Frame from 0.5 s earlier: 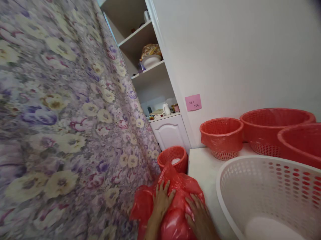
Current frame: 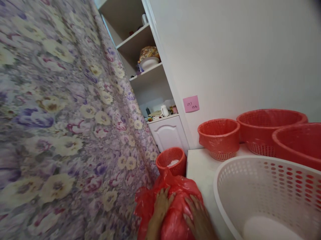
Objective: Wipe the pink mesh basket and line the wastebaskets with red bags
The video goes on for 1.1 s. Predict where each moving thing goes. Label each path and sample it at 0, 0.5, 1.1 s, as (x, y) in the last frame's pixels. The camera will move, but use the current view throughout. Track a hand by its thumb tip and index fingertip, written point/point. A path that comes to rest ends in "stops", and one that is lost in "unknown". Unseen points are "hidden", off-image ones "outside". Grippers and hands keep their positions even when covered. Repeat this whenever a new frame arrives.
left hand: (174, 194)/(169, 187) (169, 187)/(164, 180) (177, 186)/(173, 177)
right hand: (186, 214)/(185, 198) (186, 225)/(185, 202) outside/(188, 232)

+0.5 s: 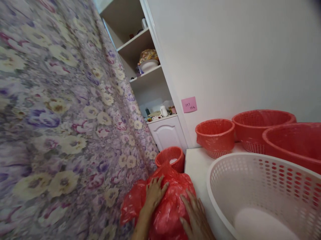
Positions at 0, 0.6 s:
left hand: (167, 183)/(163, 177) (175, 182)/(171, 174)
right hand: (183, 216)/(182, 196) outside/(185, 221)

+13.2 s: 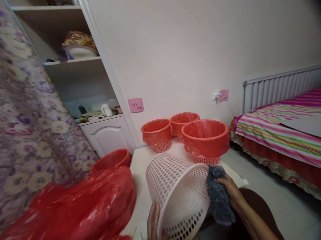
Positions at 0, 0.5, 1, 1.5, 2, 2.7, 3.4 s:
pink mesh basket: (177, 193) (168, 198) (173, 197) (170, 195) (170, 197) (167, 200) (169, 196)
dark gray cloth: (219, 193) (182, 189) (215, 207) (192, 180) (209, 208) (211, 212) (202, 205)
left hand: (160, 226)/(157, 207) (147, 224)/(151, 208) (151, 222)/(152, 203) (152, 214)/(154, 195) (146, 214)/(144, 198) (144, 224)/(144, 204) (151, 217)/(154, 194)
right hand: (214, 178)/(213, 170) (187, 192)/(179, 180) (215, 190)/(214, 186) (192, 184)/(190, 176) (208, 191)/(207, 191) (206, 195)/(204, 195) (203, 212)/(189, 191)

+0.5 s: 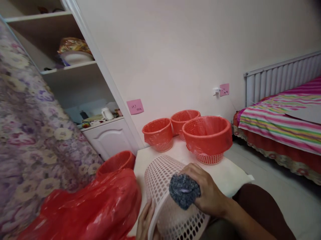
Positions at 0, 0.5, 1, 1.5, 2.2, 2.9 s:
dark gray cloth: (184, 191) (220, 206) (194, 180) (214, 207) (216, 211) (207, 203)
left hand: (152, 226)/(155, 210) (155, 224)/(155, 205) (156, 216)/(157, 197) (151, 216)/(148, 201) (149, 226)/(148, 207) (156, 219)/(157, 197)
right hand: (190, 193)/(180, 182) (219, 188)/(218, 183) (195, 184)/(192, 177) (212, 190)/(211, 189) (211, 194)/(208, 193) (208, 211)/(194, 190)

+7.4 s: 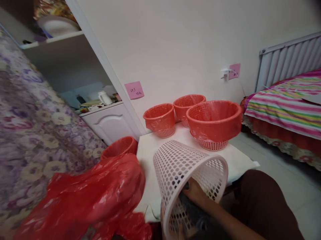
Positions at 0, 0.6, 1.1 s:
pink mesh basket: (188, 183) (180, 179) (184, 173)
dark gray cloth: (195, 210) (197, 177) (189, 210)
left hand: (175, 221)/(159, 208) (166, 208)/(161, 188) (167, 205)/(165, 182)
right hand: (184, 191)/(178, 181) (205, 184)/(194, 172) (194, 215)/(184, 204)

